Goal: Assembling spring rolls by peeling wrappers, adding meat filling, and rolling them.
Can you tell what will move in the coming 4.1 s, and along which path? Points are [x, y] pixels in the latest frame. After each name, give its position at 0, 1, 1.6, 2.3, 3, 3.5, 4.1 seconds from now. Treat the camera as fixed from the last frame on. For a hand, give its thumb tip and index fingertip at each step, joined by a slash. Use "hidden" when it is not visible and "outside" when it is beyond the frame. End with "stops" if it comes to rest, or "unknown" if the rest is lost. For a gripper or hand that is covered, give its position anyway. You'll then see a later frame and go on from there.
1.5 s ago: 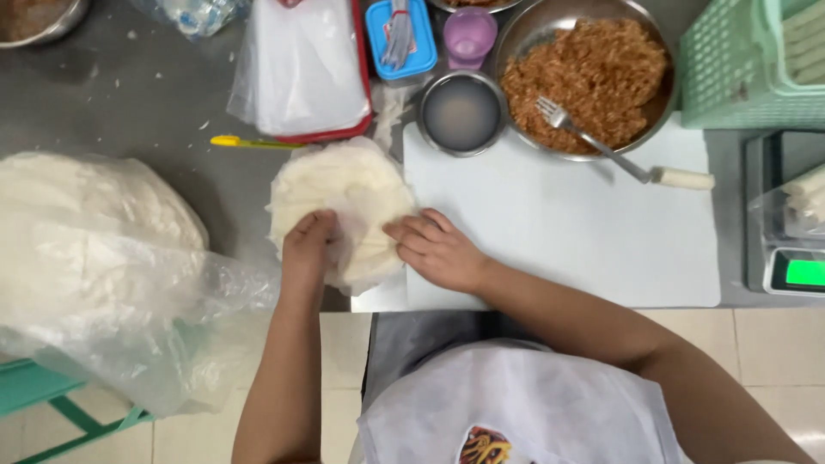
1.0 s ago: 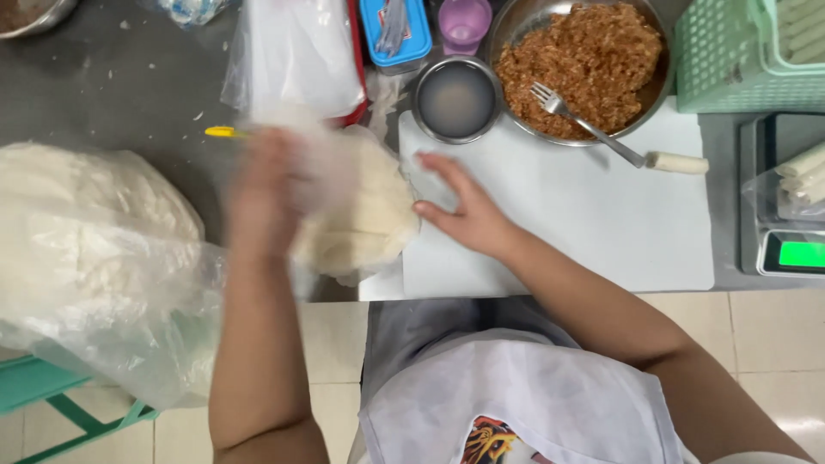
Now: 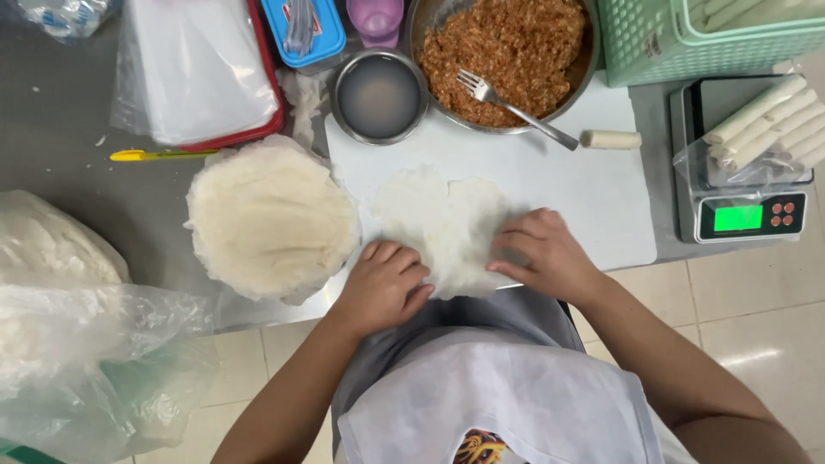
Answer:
metal fork: [516, 111] [548, 44] [509, 210] [505, 255] [526, 128] stops
spring roll wrapper: [445, 232] [439, 232] [439, 232] [439, 232] [439, 232] [438, 217] [440, 217]
left hand: [432, 288]/[425, 276] [442, 290]/[427, 252] [442, 282]/[418, 221] [443, 277]/[440, 223] [421, 312]/[416, 253] [436, 261]/[434, 229] [440, 257]/[445, 229]
right hand: [491, 266]/[495, 244] [568, 36]/[581, 37] [541, 201]/[541, 202] [524, 249]/[537, 249] [456, 278]/[469, 273] [442, 261]/[433, 244] [466, 257]/[455, 239]

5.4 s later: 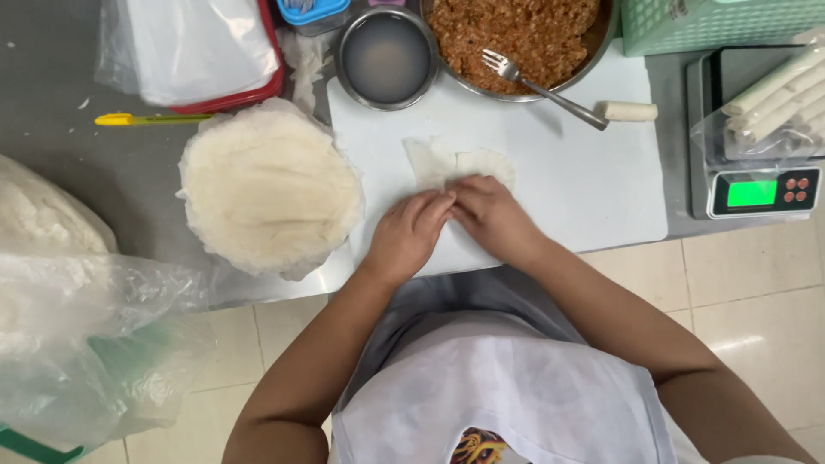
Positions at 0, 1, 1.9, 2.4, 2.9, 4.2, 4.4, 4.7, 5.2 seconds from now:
spring roll wrapper: [454, 178] [439, 182] [439, 181] [425, 211] [424, 215] [425, 220] [422, 212] [419, 216] [423, 193]
left hand: [449, 213]/[452, 193] [441, 217]/[447, 195] [442, 187]/[445, 183] [431, 245]/[440, 227] [428, 243]/[434, 229] [424, 240]/[421, 217] [431, 234]/[429, 223] [427, 236]/[412, 206] [409, 202]/[417, 181]
right hand: [445, 210]/[439, 197] [458, 214]/[447, 202] [417, 125]/[412, 89] [451, 245]/[440, 210] [441, 191]/[421, 160] [428, 172]/[425, 159] [435, 235]/[427, 228] [436, 229]/[436, 218] [425, 208]/[418, 176]

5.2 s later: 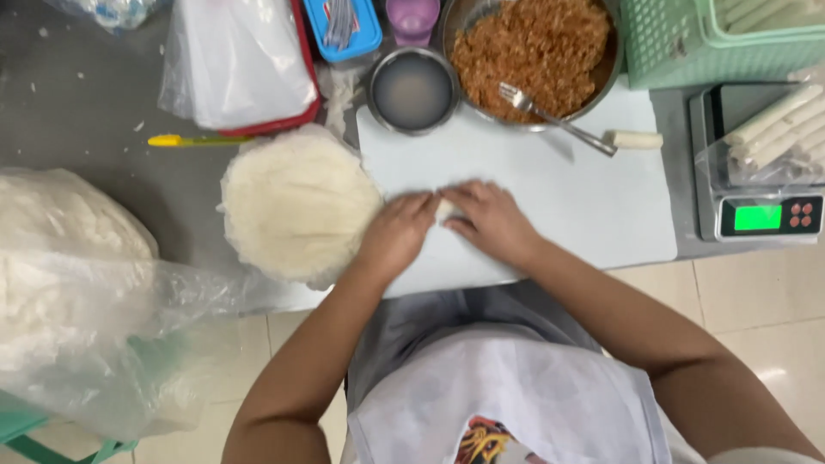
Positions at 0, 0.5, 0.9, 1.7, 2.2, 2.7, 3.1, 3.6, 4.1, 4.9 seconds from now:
spring roll wrapper: [445, 209] [520, 205] [558, 178] [558, 178] [558, 178] [563, 181] [605, 152] stops
spring roll wrapper: hidden hidden [304, 198] [488, 210] [453, 205] [451, 208] [451, 208] [486, 241] [468, 169] [465, 214]
left hand: [430, 218]/[438, 198] [436, 282]/[436, 248] [355, 243]/[350, 237] [444, 216]/[449, 202] [442, 222]/[446, 211] [447, 274]/[452, 254] [459, 261]/[459, 253] [459, 186]/[468, 190] [474, 216]/[483, 211] [476, 268]/[470, 232]
right hand: [445, 224]/[439, 194] [528, 219]/[532, 195] [485, 228]/[473, 219] [532, 214]/[530, 200] [494, 226]/[484, 214] [505, 202]/[513, 176] [524, 220]/[526, 210] [536, 209]/[525, 200] [532, 217]/[523, 209] [566, 120]/[562, 108]

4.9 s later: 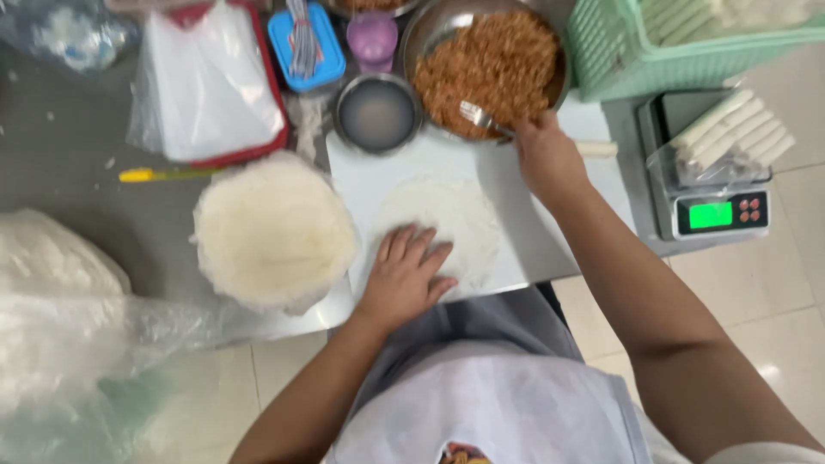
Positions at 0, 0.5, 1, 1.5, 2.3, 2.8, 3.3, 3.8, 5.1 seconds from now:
metal fork: [509, 131] [528, 82] [515, 95] [508, 234] [508, 130] stops
spring roll wrapper: [438, 235] [438, 235] [438, 235] [438, 235] [438, 235] [436, 215] [435, 216] [435, 209] [431, 201]
left hand: [451, 285]/[444, 250] [460, 313]/[459, 273] [459, 330]/[460, 311] [450, 285]/[445, 221] [440, 299]/[434, 236] [442, 252]/[426, 207] [436, 255]/[443, 228] [416, 246]/[426, 232] [435, 219]/[428, 213]
right hand: [527, 140]/[523, 130] [534, 84]/[551, 86] [520, 100]/[521, 102] [533, 236]/[535, 228] [488, 209]/[489, 197] [448, 221]/[436, 205] [444, 259]/[433, 235] [436, 248]/[426, 239] [446, 234]/[442, 224]

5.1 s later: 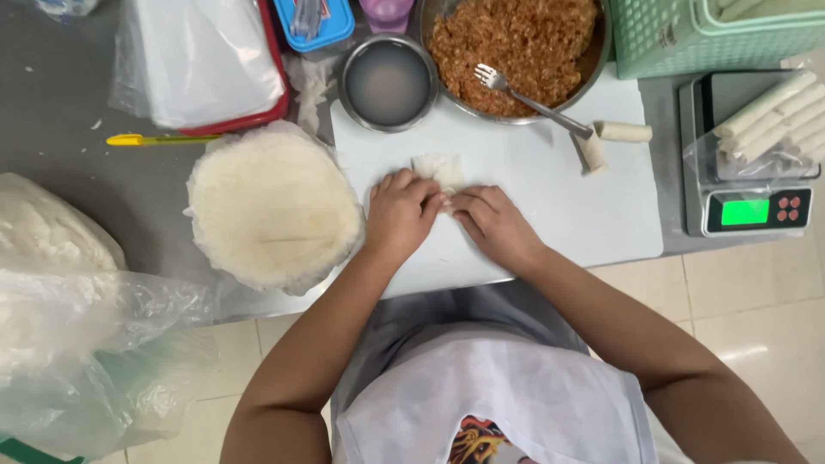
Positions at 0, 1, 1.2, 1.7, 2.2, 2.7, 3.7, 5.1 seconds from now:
spring roll wrapper: [440, 180] [425, 227] [428, 228] [430, 229] [429, 233] [425, 222] [604, 156] [620, 158]
left hand: [442, 198]/[435, 191] [436, 253]/[438, 240] [429, 254]/[438, 236] [423, 255]/[441, 236] [427, 252]/[428, 223] [429, 235]/[422, 220] [315, 248]/[312, 231] [320, 248]/[324, 237]
right hand: [454, 215]/[450, 204] [453, 236]/[439, 200] [448, 217]/[433, 183] [435, 208]/[419, 177] [444, 195]/[443, 179] [434, 234]/[431, 220] [596, 143]/[609, 127] [337, 283]/[328, 264]

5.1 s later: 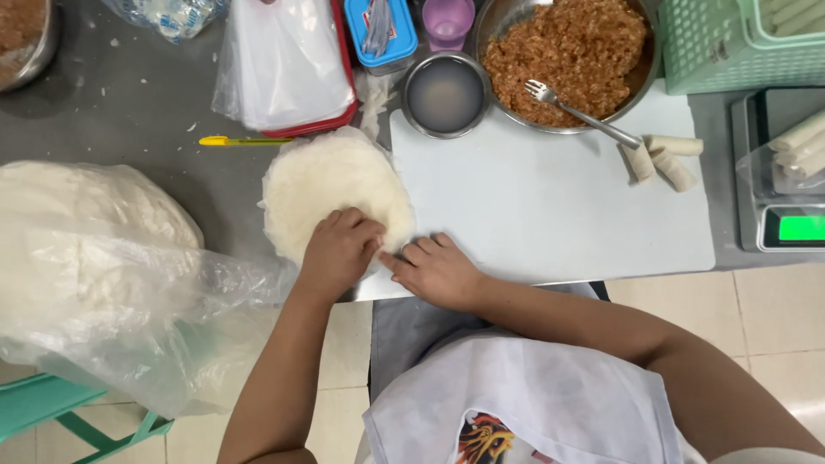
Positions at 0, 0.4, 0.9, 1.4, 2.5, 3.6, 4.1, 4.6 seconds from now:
metal fork: [581, 116] [581, 116] [581, 116] [581, 116] [604, 59] [557, 252] [575, 130] [575, 130]
spring roll wrapper: [338, 197] [336, 208] [523, 167] [493, 230] [493, 230] [493, 230] [493, 230] [490, 207]
left hand: [375, 246]/[379, 235] [315, 178]/[308, 170] [478, 176]/[473, 150] [458, 265]/[471, 254] [487, 275]/[489, 249] [500, 272]/[507, 216] [470, 302]/[468, 245] [493, 241]/[485, 201]
right hand: [390, 277]/[383, 259] [420, 236]/[417, 194] [582, 176]/[589, 157] [588, 207]/[586, 205] [608, 59]/[620, 53] [574, 253]/[583, 251] [527, 269]/[527, 266] [494, 226]/[494, 221]

